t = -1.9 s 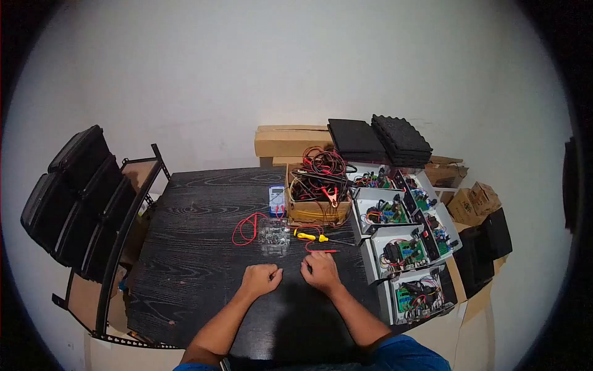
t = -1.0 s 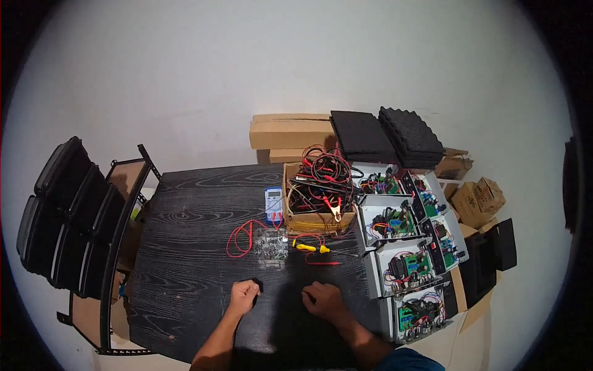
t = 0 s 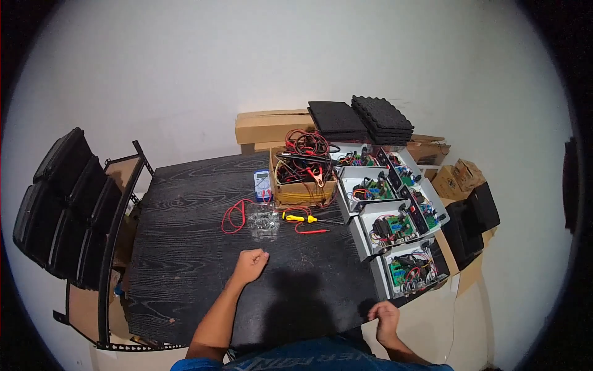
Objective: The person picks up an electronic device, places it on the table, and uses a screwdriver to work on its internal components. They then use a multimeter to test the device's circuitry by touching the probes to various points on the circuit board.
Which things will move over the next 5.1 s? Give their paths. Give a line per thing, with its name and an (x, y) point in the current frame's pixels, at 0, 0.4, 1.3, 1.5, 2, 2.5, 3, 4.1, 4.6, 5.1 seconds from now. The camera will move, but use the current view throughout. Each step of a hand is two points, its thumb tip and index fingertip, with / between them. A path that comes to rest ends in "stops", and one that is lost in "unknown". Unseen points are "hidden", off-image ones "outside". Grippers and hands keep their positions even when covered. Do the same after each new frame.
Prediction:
open metal chassis with green circuit board: (411, 272) (410, 271) (403, 284) (381, 287) (263, 263) (208, 253) (204, 252) (201, 251) (240, 248) (290, 260)
left hand: (267, 253)/(259, 262) (266, 253)/(261, 261) (263, 252)/(262, 258) (272, 259)/(273, 261) (201, 250)/(220, 246) (169, 227)/(182, 228) (167, 226)/(181, 228) (160, 228)/(174, 227) (157, 229)/(178, 227) (200, 262)/(208, 235)
right hand: (381, 306)/(372, 312) (436, 284)/(417, 276) (430, 301)/(416, 283) (413, 307)/(391, 283) (264, 296)/(262, 280) (199, 277)/(197, 275) (187, 275)/(190, 273) (194, 278)/(179, 229) (245, 277)/(222, 229) (299, 286)/(275, 246)

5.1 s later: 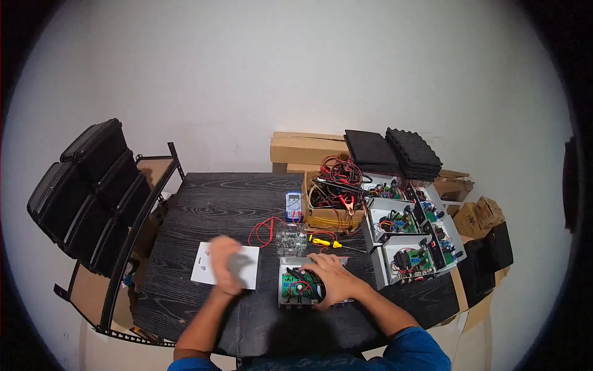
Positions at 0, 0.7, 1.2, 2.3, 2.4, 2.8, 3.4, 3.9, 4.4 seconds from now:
left hand: (231, 273)/(241, 247) (261, 257)/(274, 251) (278, 257)/(282, 252) (278, 245)/(279, 243) (278, 245)/(278, 243) (279, 245)/(278, 242) (272, 244)/(272, 242) (270, 243)/(271, 242) (282, 243)/(280, 235)
right hand: (318, 306)/(302, 267) (317, 302)/(302, 269) (317, 302)/(303, 269) (297, 236)/(299, 229) (296, 234)/(297, 232) (297, 236)/(298, 235) (296, 237)/(297, 236) (296, 237)/(298, 235) (287, 239)/(288, 234)

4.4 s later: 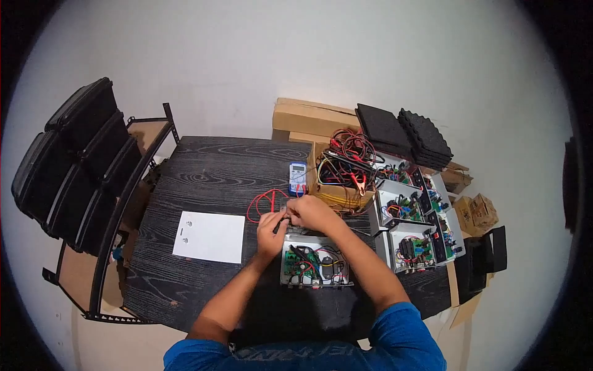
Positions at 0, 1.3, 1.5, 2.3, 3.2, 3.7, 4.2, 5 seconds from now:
left hand: (286, 220)/(284, 211) (274, 214)/(276, 211) stops
right hand: (292, 216)/(294, 211) (298, 210)/(299, 211) (298, 210)/(300, 211) (300, 206)/(301, 206) (300, 210)/(301, 209) stops

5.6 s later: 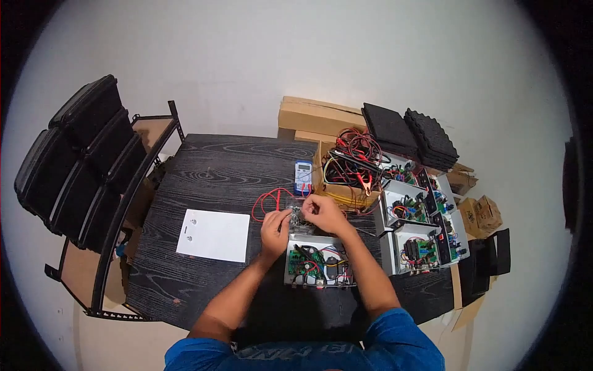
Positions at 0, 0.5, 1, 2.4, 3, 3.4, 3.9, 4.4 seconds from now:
open metal chassis with green circuit board: (320, 262) (320, 262) (320, 262) (320, 262) (320, 262) (320, 262) (320, 263) (308, 262)
left hand: (287, 217)/(288, 213) (297, 228)/(299, 224) (300, 230)/(300, 226) (304, 232)/(302, 227) (333, 251)/(331, 246) (341, 265)/(345, 259) (328, 253)/(327, 249) (318, 256)/(324, 251)
right hand: (303, 214)/(305, 210) (305, 227)/(303, 223) (308, 227)/(306, 223) (307, 228)/(305, 225) (334, 247)/(330, 244) (346, 261)/(342, 259) (350, 293)/(346, 247) (333, 291)/(332, 255)

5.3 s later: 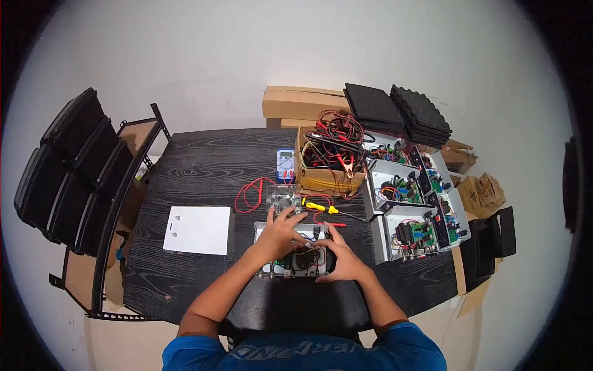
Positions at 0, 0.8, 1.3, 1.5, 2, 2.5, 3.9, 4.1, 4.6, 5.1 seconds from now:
open metal chassis with green circuit board: (292, 251) (291, 251) (292, 250) (292, 250) (291, 251) (291, 250) (281, 233) stops
left hand: (299, 247)/(306, 242) (299, 250)/(302, 244) (290, 286)/(302, 243) (291, 285)/(302, 239) (292, 284)/(303, 241) (293, 284)/(303, 241) (275, 277)/(280, 223) (268, 278)/(269, 220) (274, 266)/(294, 230) (276, 266)/(296, 234)
right hand: (318, 280)/(314, 244) (318, 273)/(314, 244) (311, 265)/(310, 245) (311, 265)/(310, 245) (310, 262)/(310, 244) (312, 260)/(310, 243) (284, 274)/(289, 230) (282, 275)/(290, 232) (282, 275)/(288, 232) (285, 198)/(286, 194)

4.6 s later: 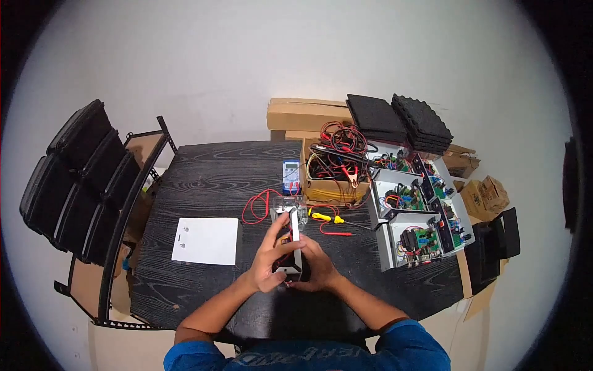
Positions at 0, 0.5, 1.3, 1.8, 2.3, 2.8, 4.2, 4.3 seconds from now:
left hand: (283, 274)/(301, 240) (285, 274)/(304, 243) (286, 273)/(303, 244) (285, 274)/(303, 245) (286, 274)/(303, 245) (286, 274)/(303, 245) (276, 271)/(285, 222) (278, 271)/(285, 223)
right hand: (290, 284)/(295, 242) (292, 209)/(292, 205) (287, 210)/(289, 210) (286, 211)/(290, 211) (285, 210)/(289, 211) (292, 206)/(292, 203) (300, 239)/(301, 232) (301, 239)/(301, 234)

